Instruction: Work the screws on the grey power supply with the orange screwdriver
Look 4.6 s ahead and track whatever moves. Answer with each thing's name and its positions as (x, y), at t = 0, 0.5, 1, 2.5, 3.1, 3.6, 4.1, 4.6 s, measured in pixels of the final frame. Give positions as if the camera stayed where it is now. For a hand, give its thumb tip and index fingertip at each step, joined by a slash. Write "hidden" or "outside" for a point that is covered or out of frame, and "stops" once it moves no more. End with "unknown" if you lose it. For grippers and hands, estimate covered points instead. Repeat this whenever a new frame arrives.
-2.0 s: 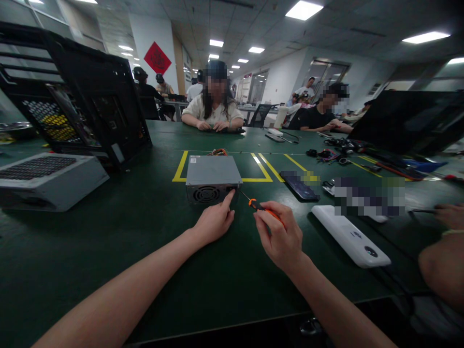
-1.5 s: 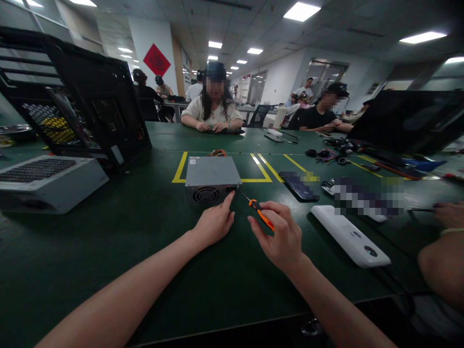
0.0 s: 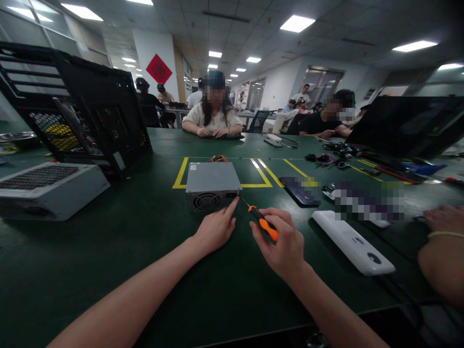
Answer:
orange and black screwdriver: (257, 216) (256, 219) (256, 221) (260, 217) (261, 216) (260, 217) (245, 222) (243, 220)
left hand: (234, 220)/(238, 197) (234, 220)/(238, 197) (234, 219)/(238, 197) (234, 218)/(237, 197) (235, 218)/(237, 196) (235, 218)/(237, 197) (234, 218)/(236, 208) (233, 218)/(236, 211)
right hand: (257, 225)/(261, 218) (256, 227)/(261, 221) (255, 231)/(260, 226) (260, 227)/(272, 217) (262, 227)/(260, 219) (262, 230)/(259, 221) (250, 236)/(244, 232) (247, 235)/(240, 231)

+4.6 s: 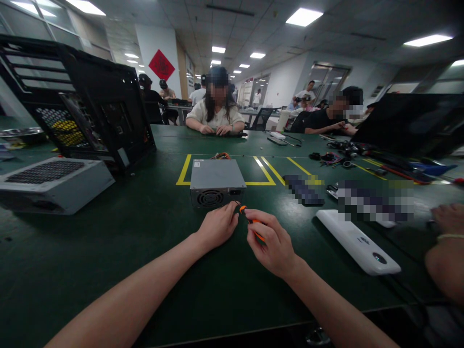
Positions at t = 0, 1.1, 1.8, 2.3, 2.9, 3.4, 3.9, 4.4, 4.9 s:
orange and black screwdriver: (249, 217) (243, 226) (243, 227) (243, 226) (247, 223) (247, 223) (248, 221) (247, 217) (248, 214)
left hand: (238, 215)/(240, 208) (235, 198)/(237, 206) (234, 197)/(239, 203) (235, 198)/(241, 201) (228, 201)/(233, 199) stops
right hand: (252, 232)/(245, 228) (244, 243)/(240, 240) (243, 240)/(239, 240) (240, 243)/(238, 234) (249, 237)/(246, 237) (250, 237)/(246, 236) (251, 235)/(247, 234) (250, 231)/(248, 225) (251, 226)/(245, 222)

